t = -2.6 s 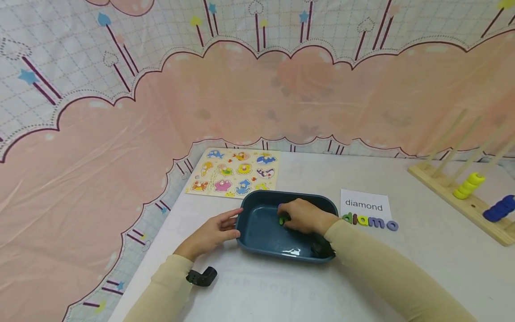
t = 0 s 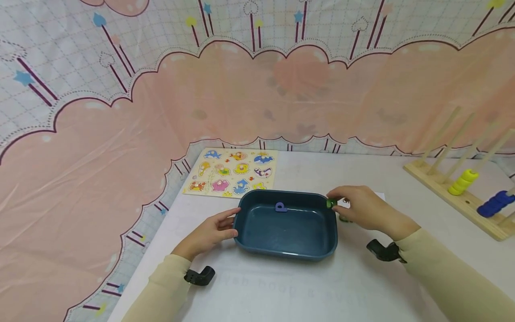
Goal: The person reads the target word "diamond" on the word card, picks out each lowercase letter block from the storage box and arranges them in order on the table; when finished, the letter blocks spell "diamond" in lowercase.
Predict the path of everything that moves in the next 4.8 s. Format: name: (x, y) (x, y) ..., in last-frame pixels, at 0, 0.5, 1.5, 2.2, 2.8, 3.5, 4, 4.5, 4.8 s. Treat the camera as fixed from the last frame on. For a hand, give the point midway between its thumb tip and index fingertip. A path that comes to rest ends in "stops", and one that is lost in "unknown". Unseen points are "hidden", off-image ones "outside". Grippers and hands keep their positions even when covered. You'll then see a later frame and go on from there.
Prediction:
green letter n block: (332, 203) (353, 204) (383, 211) (398, 218) (399, 223) stops
right hand: (325, 204) (347, 204) (374, 213) (389, 218) stops

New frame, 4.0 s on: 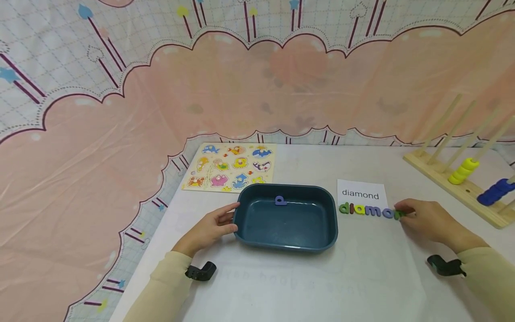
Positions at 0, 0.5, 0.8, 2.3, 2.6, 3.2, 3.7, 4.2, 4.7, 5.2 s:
right hand: (392, 214) (388, 213) (389, 212) (366, 191) (339, 189) (297, 194) (272, 199) (269, 201) stops

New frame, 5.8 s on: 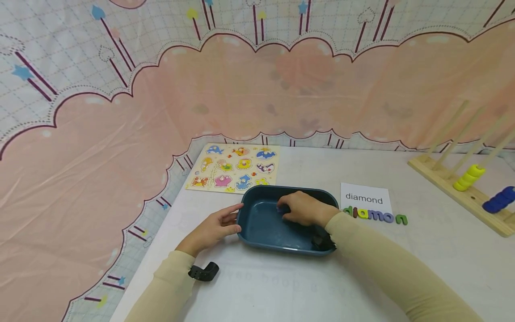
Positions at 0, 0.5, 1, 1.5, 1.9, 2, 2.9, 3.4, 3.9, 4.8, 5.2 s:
purple letter d block: (282, 210) (283, 213) (280, 217) (280, 217) (281, 217) (282, 217) (284, 215) (286, 207) (334, 197) (410, 217) (419, 219)
right hand: (274, 212) (274, 216) (272, 216) (271, 217) (273, 218) (273, 217) (277, 213) (280, 205) (329, 195) (404, 215) (412, 217)

